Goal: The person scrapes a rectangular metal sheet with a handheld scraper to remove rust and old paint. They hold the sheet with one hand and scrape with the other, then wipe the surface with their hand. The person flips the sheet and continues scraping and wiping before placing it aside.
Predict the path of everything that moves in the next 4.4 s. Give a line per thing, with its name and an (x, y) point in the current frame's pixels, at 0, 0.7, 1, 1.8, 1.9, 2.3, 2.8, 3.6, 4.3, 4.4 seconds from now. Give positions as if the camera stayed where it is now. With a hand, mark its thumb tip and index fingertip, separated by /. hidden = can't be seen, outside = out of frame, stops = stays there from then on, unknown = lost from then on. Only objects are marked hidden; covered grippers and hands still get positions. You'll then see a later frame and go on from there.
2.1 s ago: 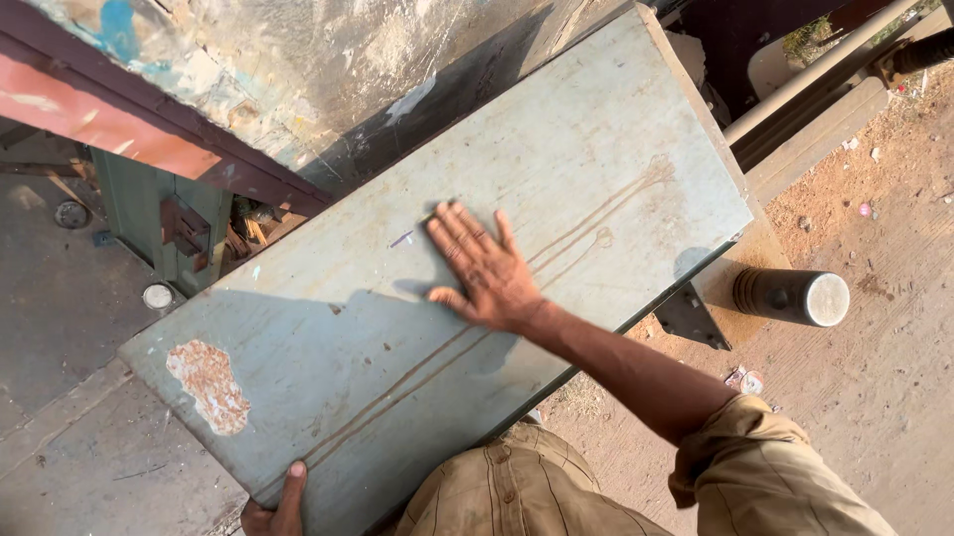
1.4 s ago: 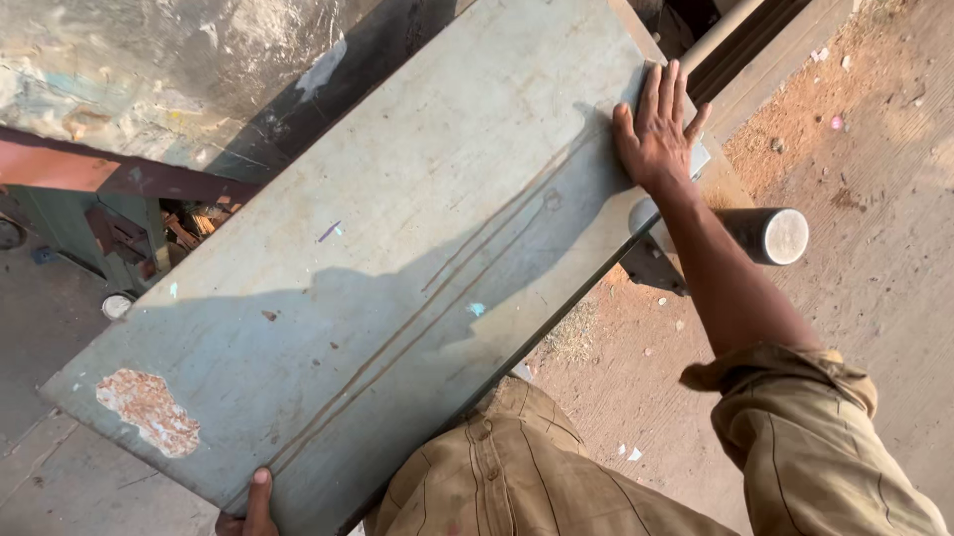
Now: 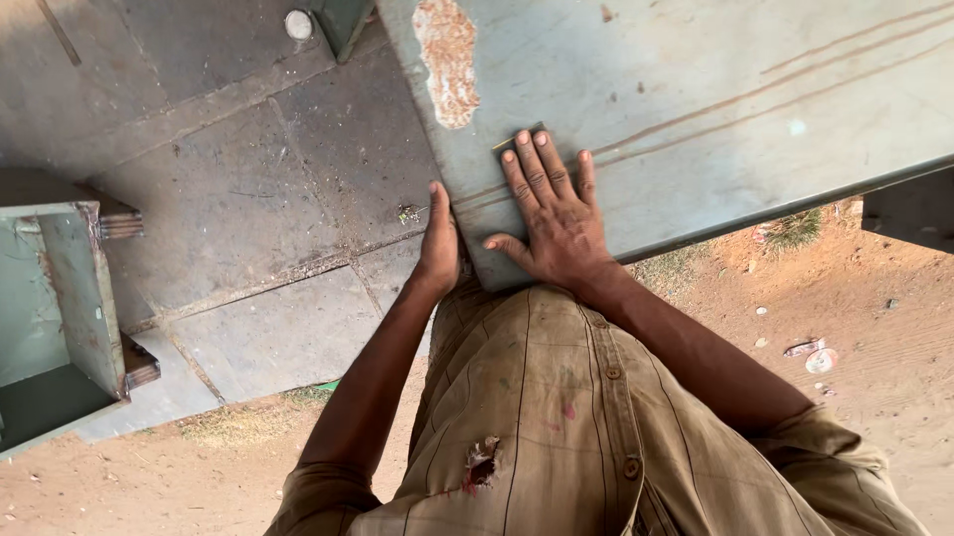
grey-green metal sheet with a rust patch and streaks: (715, 74) (721, 69) (754, 46) (736, 43) (723, 47) (666, 94) (658, 109) (736, 52) (662, 60) (653, 60)
small grey piece of sandpaper: (525, 153) outside (455, 35) (603, 4) outside (718, 44) (828, 96) (527, 155) outside outside
left hand: (429, 178)/(471, 169) (445, 176)/(482, 178) (449, 174)/(482, 175) (439, 159)/(466, 160) (431, 154)/(473, 156) (404, 140)/(489, 144) (389, 136)/(480, 144) (474, 175)/(479, 161) (460, 200)/(449, 179) (455, 198)/(444, 179)
right hand: (522, 209)/(554, 130) outside (445, 92)/outside outside (545, 83)/outside (681, 69)/(765, 10) (707, 121)/(788, 66) (563, 191)/(539, 142) (856, 21)/outside outside

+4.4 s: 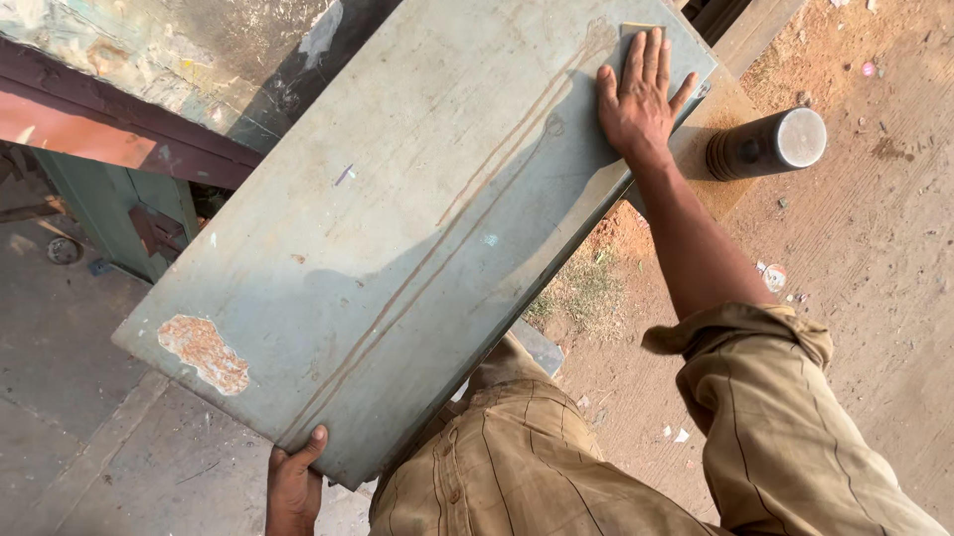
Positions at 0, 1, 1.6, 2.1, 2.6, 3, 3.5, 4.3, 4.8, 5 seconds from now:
grey-green metal sheet with a rust patch and streaks: (417, 223) (450, 189) (396, 235) (352, 261) (341, 281) (362, 304) (417, 274) (445, 220) (434, 231) (412, 233)
small grey piece of sandpaper: (642, 49) outside (163, 312) (200, 320) (295, 314) (398, 343) (482, 277) (478, 355) (480, 294) (480, 294)
dark flat metal scraper: hidden hidden hidden hidden hidden hidden (309, 490) (328, 472) (324, 469) (327, 463)
left hand: (322, 429)/(313, 410) (334, 418)/(316, 406) (342, 409)/(329, 387) (250, 434)/(307, 374) (211, 453)/(304, 374) (213, 465)/(290, 380) (266, 434)/(293, 393) (308, 412)/(317, 409) (302, 431)/(312, 422) (278, 437)/(314, 415)
right hand: (570, 86)/(611, 46) (468, 62)/outside (215, 379)/(172, 330) (269, 398)/(228, 354) (315, 372)/(283, 355) (406, 410)/(376, 376) (491, 299)/(461, 301) (490, 348)/(490, 330) (367, 465)/(327, 476) (341, 468)/(315, 464)

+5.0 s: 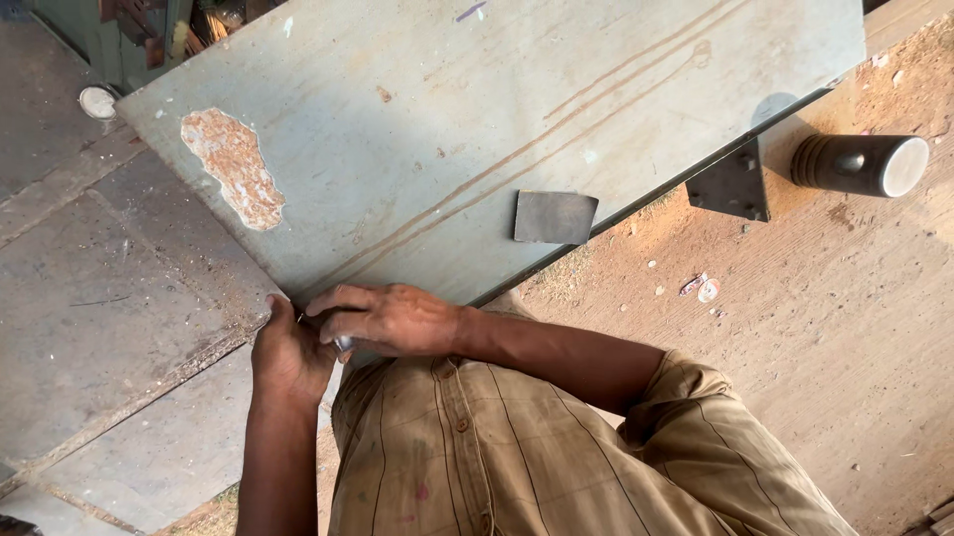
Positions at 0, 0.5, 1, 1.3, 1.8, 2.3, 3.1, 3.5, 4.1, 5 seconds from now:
grey-green metal sheet with a rust patch and streaks: (484, 119) (508, 123) (507, 113) (514, 109) (519, 96) (514, 98) (503, 102) (505, 102) (493, 119) (521, 98)
small grey piece of sandpaper: (555, 217) (555, 217) (555, 217) (555, 217) (555, 217) (555, 217) (555, 217) (555, 217) (557, 206) (684, 156)
dark flat metal scraper: (331, 333) (447, 184) outside (559, 6) (496, 33) (517, 3) hidden hidden hidden (659, 219)
left hand: (275, 292)/(317, 280) (365, 289)/(335, 279) (369, 285)/(333, 265) (373, 287)/(337, 283) (381, 282)/(339, 281) (385, 280)/(346, 284) (374, 280)/(343, 270) (369, 279)/(341, 279) (365, 280)/(336, 277) (258, 257)/(315, 290)

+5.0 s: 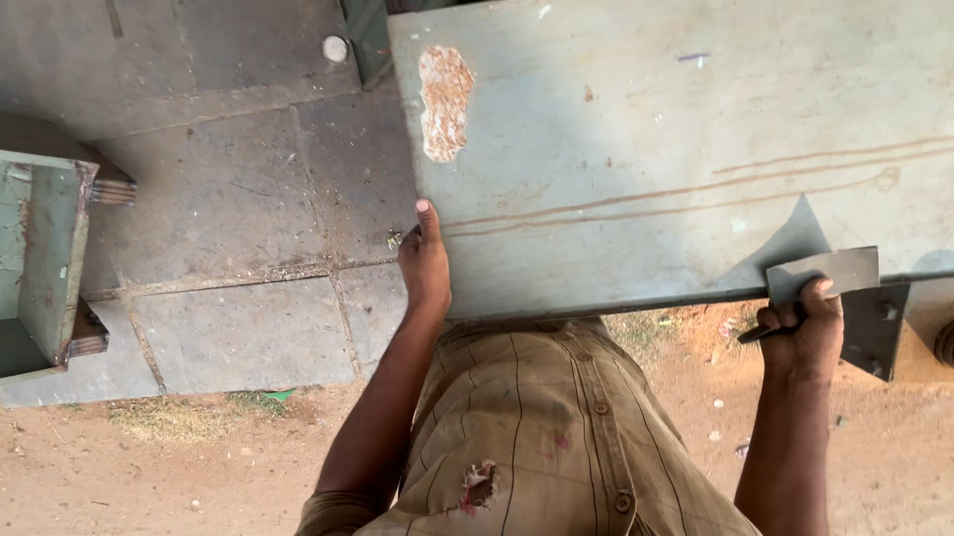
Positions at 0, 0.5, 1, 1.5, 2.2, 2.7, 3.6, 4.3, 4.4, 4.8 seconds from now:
grey-green metal sheet with a rust patch and streaks: (693, 149) (474, 174) (155, 263) (126, 313) (54, 251) outside outside outside outside outside
small grey piece of sandpaper: (823, 275) (628, 304) (477, 273) (549, 318) (359, 131) outside outside outside outside outside
dark flat metal scraper: (766, 329) (629, 362) hidden hidden (391, 168) outside outside outside outside hidden
left hand: (419, 179)/(437, 231) (149, 314)/(176, 359) (57, 348)/(20, 415) (112, 296)/(83, 325) (23, 262)/(22, 312) outside outside outside outside outside
right hand: (826, 271)/(818, 278) (634, 310)/(639, 319) (468, 263)/(481, 248) (534, 304)/(548, 324) (360, 135)/(363, 139) outside outside outside outside outside

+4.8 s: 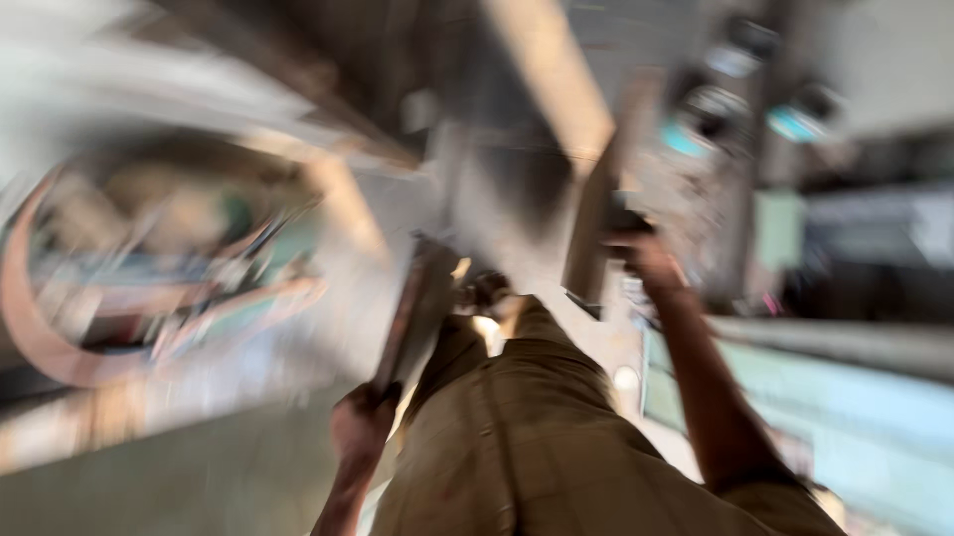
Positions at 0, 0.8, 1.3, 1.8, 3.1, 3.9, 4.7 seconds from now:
grey-green metal sheet with a rust patch and streaks: (417, 313) (451, 187) (420, 177) (403, 161) hidden hidden hidden
small grey piece of sandpaper: (571, 253) (641, 345) (628, 367) (645, 381) outside outside outside
brownish metal sheet with a teal underside: (608, 201) (639, 299) (623, 308) (632, 304) outside outside outside
left hand: (401, 379)/(387, 391) (402, 228)/(374, 243) (372, 202)/(344, 208) (338, 186)/(297, 132) (620, 469)/(628, 456) outside outside
right hand: (607, 232)/(597, 228) (619, 354)/(647, 339) (608, 376)/(640, 364) (628, 381)/(663, 387) outside outside outside

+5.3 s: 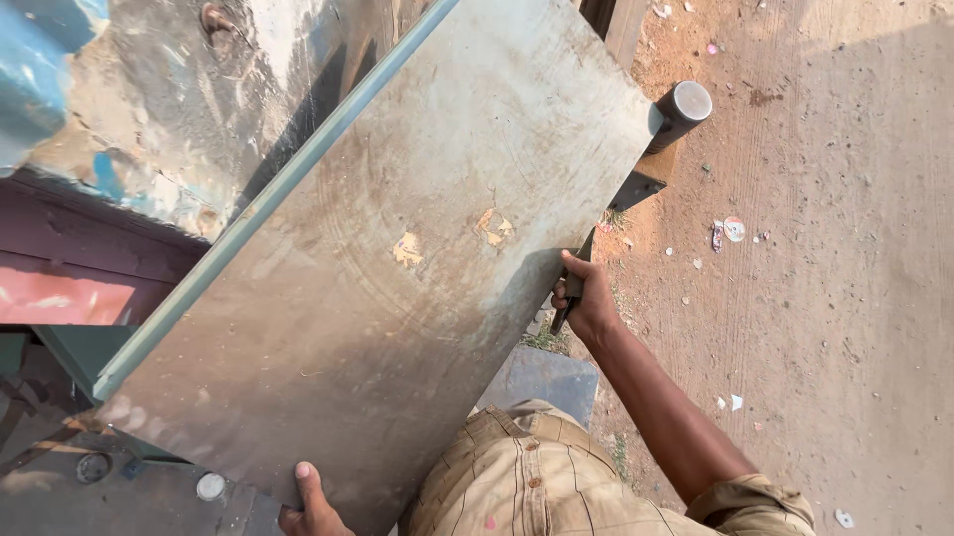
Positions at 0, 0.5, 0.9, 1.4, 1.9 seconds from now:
small grey piece of sandpaper: (584, 250) (593, 193) (629, 204) (661, 331) (504, 377)
dark flat metal scraper: (563, 310) (576, 250) (616, 267) (648, 376) (521, 423)
brownish metal sheet with a teal underside: (391, 261) (449, 232) (517, 155) (549, 122) (499, 168)
left hand: (305, 461)/(308, 461) (363, 405)/(373, 402) (429, 297)/(429, 300) (457, 263)/(463, 274) (523, 419)/(528, 409)
right hand: (568, 254)/(568, 263) (573, 187)/(580, 203) (601, 214)/(604, 214) (651, 320)/(627, 319) (491, 371)/(465, 373)

